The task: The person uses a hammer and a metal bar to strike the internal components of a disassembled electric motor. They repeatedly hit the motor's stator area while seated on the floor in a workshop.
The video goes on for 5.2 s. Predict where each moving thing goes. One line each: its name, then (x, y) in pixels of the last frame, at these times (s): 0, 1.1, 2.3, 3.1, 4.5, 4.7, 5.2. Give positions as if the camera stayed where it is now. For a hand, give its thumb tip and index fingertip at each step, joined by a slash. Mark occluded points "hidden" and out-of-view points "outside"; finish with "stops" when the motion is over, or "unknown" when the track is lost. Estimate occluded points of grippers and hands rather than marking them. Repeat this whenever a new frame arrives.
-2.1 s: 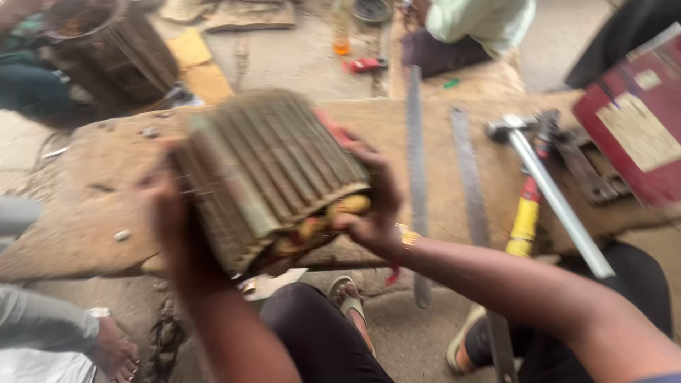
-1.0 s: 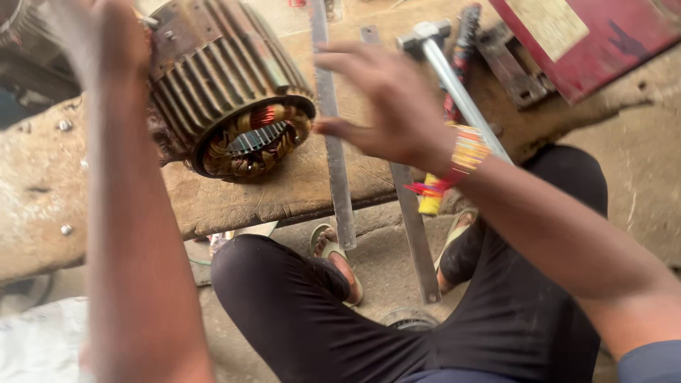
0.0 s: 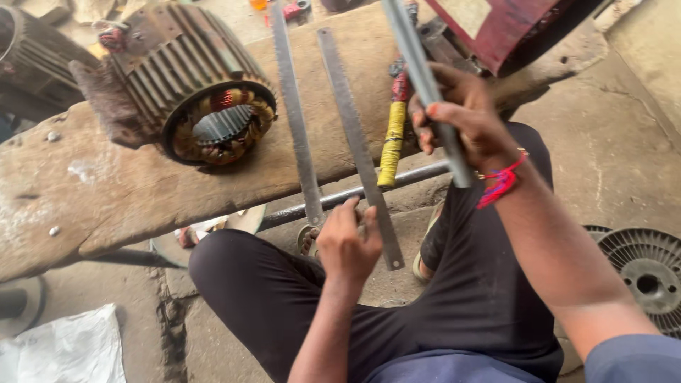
steel hammer: (420, 74) (408, 104) (402, 118) (389, 123) (349, 160) (380, 158) (332, 135)
rod wrapped in yellow, red and black tape: (398, 103) (298, 241) (297, 257) (279, 228) (315, 223) (313, 225) (291, 216)
left hand: (372, 205)/(357, 197) (307, 260)/(304, 234) (296, 257)/(305, 243) (271, 224)/(290, 208) (310, 219)/(334, 202) (306, 221)/(329, 201) (283, 207)/(306, 191)
right hand: (425, 109)/(410, 70) (400, 120)/(399, 87) (396, 115)/(393, 97) (386, 127)/(383, 105) (346, 163)/(331, 117) (373, 162)/(366, 110) (333, 154)/(318, 87)

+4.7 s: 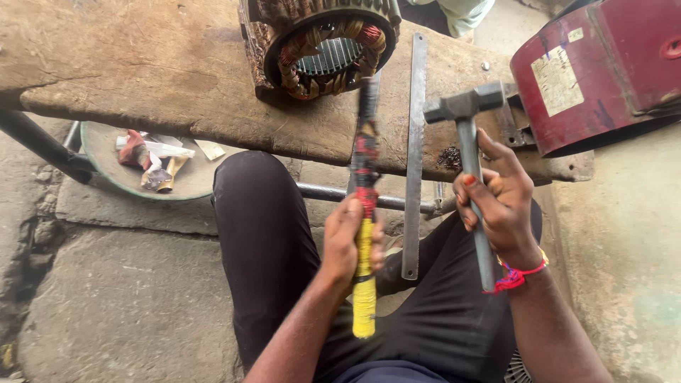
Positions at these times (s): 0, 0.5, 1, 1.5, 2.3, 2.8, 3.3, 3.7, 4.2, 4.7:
steel hammer: (472, 176) (521, 132) (477, 146) (596, 95) (558, 118) (474, 136) (432, 156) (413, 171) (421, 181) (495, 151)
rod wrapped in yellow, red and black tape: (365, 207) (347, 189) (332, 189) (354, 190) (354, 190) (354, 199) (340, 198) (337, 207) (337, 221) (481, 188)
left hand: (353, 202)/(375, 193) (335, 177)/(361, 173) (316, 176)/(343, 171) (340, 179)/(367, 175) (340, 178)/(367, 172) (336, 185)/(367, 177) (320, 188)/(352, 175) (316, 197)/(348, 182) (327, 223)/(344, 212) (279, 56)/outside
right hand: (465, 175)/(476, 130) (513, 148)/(545, 87) (470, 156)/(468, 102) (559, 123)/(559, 124) (546, 144)/(580, 82) (465, 154)/(469, 95) (426, 172)/(424, 122) (405, 185)/(399, 140) (401, 193)/(411, 144) (475, 187)/(464, 135)

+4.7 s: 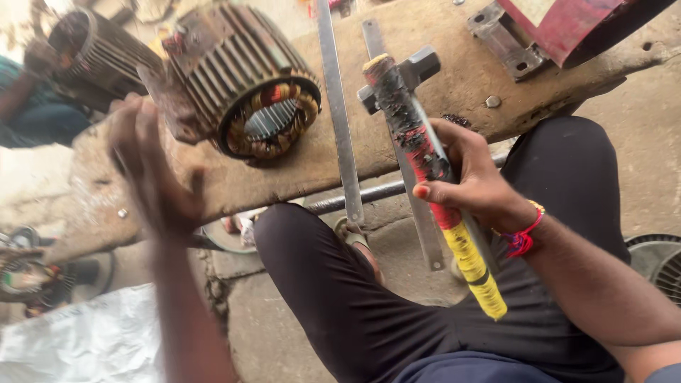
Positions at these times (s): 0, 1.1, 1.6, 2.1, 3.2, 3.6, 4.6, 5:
ribbed motor stator housing: (236, 80) (255, 106) (253, 121) (251, 137) stops
steel hammer: (434, 144) (446, 136) (446, 141) (396, 189) (339, 128) (321, 121) (329, 140) (403, 91)
rod wrapped in yellow, red and black tape: (434, 186) (435, 162) (436, 171) (375, 205) (342, 191) stops
left hand: (218, 164)/(188, 126) (231, 62)/(231, 73) unknown
right hand: (416, 195)/(405, 136) (416, 170)/(420, 113) (414, 166)/(420, 122) (389, 194)/(392, 150) (336, 168)/(378, 163) (338, 175)/(328, 154) (358, 156)/(327, 135) (400, 120)/(365, 68)

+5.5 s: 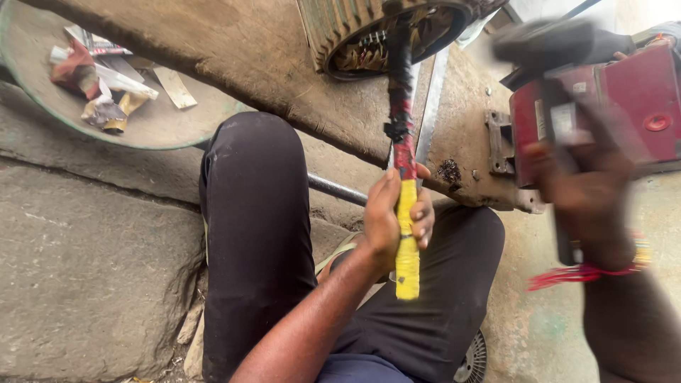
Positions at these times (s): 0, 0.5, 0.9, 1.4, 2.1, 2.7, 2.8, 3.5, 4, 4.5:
steel hammer: (557, 138) (486, 160) (554, 163) (446, 153) (437, 159) (492, 193) (490, 193) (496, 190) (492, 190) (489, 192)
rod wrapped in yellow, red and black tape: (404, 162) (397, 163) (402, 166) (390, 172) (372, 179) (400, 210) (393, 209) (386, 209) (382, 209) (376, 204)
left hand: (387, 166)/(422, 173) (382, 165)/(420, 173) (386, 160)/(422, 163) (376, 157)/(406, 170) (358, 164)/(387, 189) (392, 216)/(403, 239) (386, 214)/(399, 237) (381, 214)/(389, 237) (376, 213)/(386, 235) (367, 208)/(382, 230)
right hand: (535, 151)/(554, 105) (475, 167)/(479, 116) (547, 170)/(580, 114) (450, 165)/(452, 122) (435, 175)/(438, 124) (511, 189)/(499, 152) (509, 190)/(494, 153) (510, 194)/(493, 156) (505, 194)/(486, 156) (503, 197)/(486, 158)

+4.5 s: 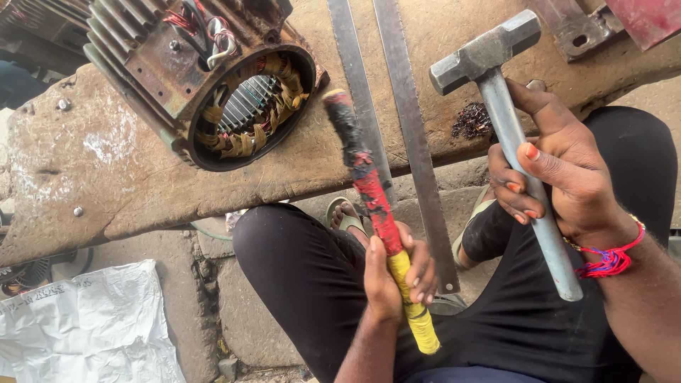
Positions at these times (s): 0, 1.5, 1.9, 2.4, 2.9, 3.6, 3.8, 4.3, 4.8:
steel hammer: (512, 145) (367, 180) (416, 144) (474, 91) (410, 134) (454, 118) (433, 123) (395, 137) (343, 191)
rod wrapped in yellow, red and black tape: (383, 223) (345, 221) (341, 224) (329, 236) (314, 244) (299, 253) (294, 254) (288, 249) (285, 255)
left hand: (368, 237)/(405, 244) (317, 217)/(348, 221) (314, 221)/(341, 223) (300, 229)/(327, 234) (287, 229)/(310, 235) (274, 233)/(294, 246) (272, 235)/(287, 249) (267, 232)/(287, 246) (266, 235)/(285, 250)
right hand: (528, 149)/(498, 82) (373, 192)/(343, 150) (378, 181)/(345, 131) (447, 122)/(429, 74) (395, 154)/(376, 92) (451, 116)/(448, 43) (418, 132)/(398, 122) (392, 146)/(380, 85) (337, 203)/(314, 154)

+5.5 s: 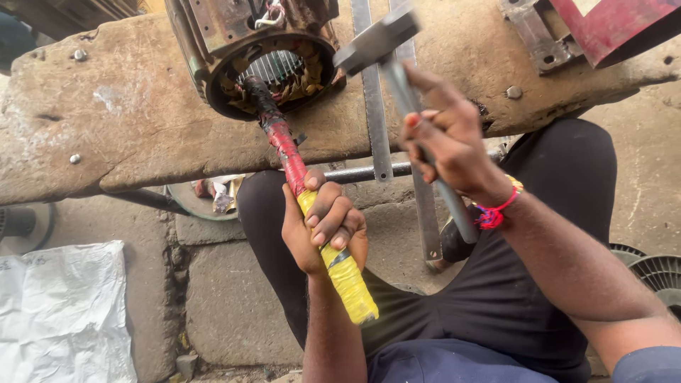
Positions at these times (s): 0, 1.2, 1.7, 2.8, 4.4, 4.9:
steel hammer: (413, 115) (402, 133) (390, 163) (509, 109) (499, 160) (521, 136)
rod wrapped in yellow, red and black tape: (306, 198) (292, 208) (346, 224) outside stops
left hand: (283, 181)/(309, 186) (295, 184)/(324, 192) (352, 214)/(385, 206) (174, 116)/(137, 86) unknown
right hand: (410, 115)/(403, 68) (397, 133)/(390, 85) (394, 168)/(386, 115) (500, 108)/(525, 63) (484, 152)/(494, 109) (503, 125)/(514, 83)

